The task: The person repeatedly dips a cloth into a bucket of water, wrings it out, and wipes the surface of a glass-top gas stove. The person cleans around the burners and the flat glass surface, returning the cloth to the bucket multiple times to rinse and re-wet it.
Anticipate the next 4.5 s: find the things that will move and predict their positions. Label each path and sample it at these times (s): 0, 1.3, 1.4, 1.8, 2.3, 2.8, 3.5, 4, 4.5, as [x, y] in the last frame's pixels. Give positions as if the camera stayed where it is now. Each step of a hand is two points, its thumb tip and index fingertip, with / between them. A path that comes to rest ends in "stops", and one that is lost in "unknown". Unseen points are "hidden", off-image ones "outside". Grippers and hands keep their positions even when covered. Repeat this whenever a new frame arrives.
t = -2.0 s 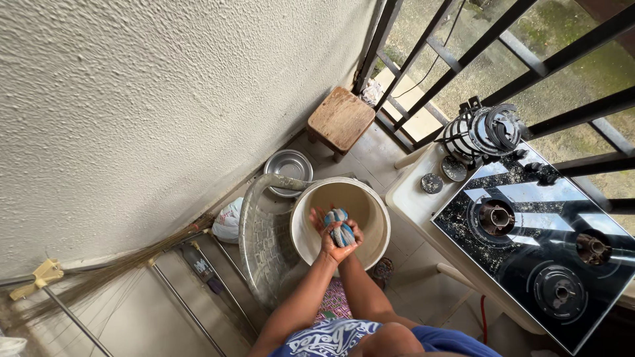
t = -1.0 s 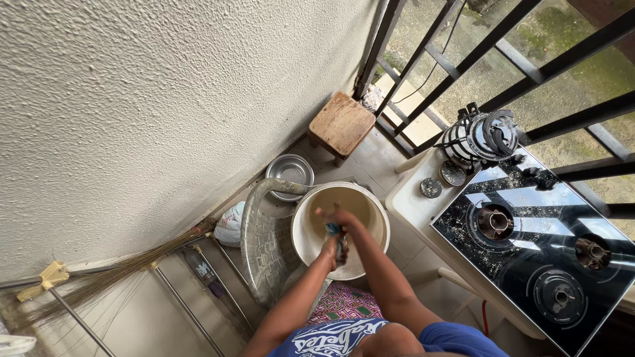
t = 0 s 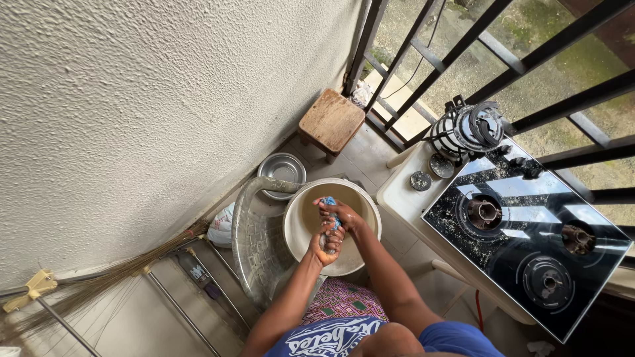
blue and grey striped cloth: [330, 216] [328, 225] [321, 216] [330, 216] [331, 216] [317, 226] [330, 226] [323, 217] [353, 228]
left hand: [332, 223]/[337, 227] [338, 227]/[331, 232] [333, 219]/[332, 231] [331, 209]/[343, 218] [342, 228]/[333, 235] [344, 232]/[338, 218] [339, 233]/[329, 225] [332, 235]/[318, 226] [348, 231]/[349, 224]
right hand: [322, 205]/[316, 203] [329, 197]/[326, 210] [335, 196]/[327, 202] [334, 207]/[325, 203] [315, 213]/[320, 215] [308, 224]/[313, 226] [334, 193]/[331, 207] [331, 204]/[334, 204] [358, 222]/[355, 223]

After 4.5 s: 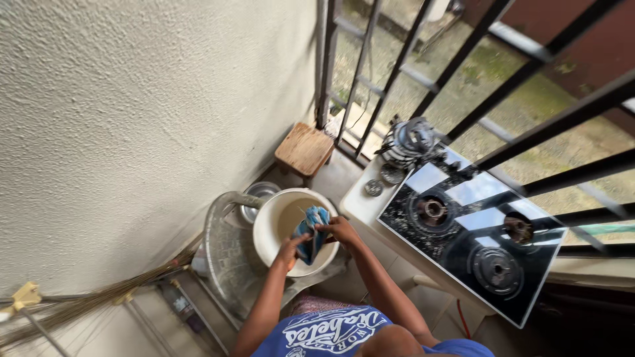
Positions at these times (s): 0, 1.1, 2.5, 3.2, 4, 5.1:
blue and grey striped cloth: [313, 232] [400, 251] [425, 228] [462, 224] [458, 223] [508, 203]
left hand: [307, 234]/[310, 230] [384, 222]/[382, 219] [410, 208]/[413, 216] [437, 206]/[433, 202] [446, 202]/[453, 203] [443, 218]/[440, 222]
right hand: [315, 225]/[315, 227] [416, 251]/[405, 244] [450, 214]/[441, 218] [507, 234]/[503, 226] [482, 213]/[472, 210] [504, 207]/[502, 199]

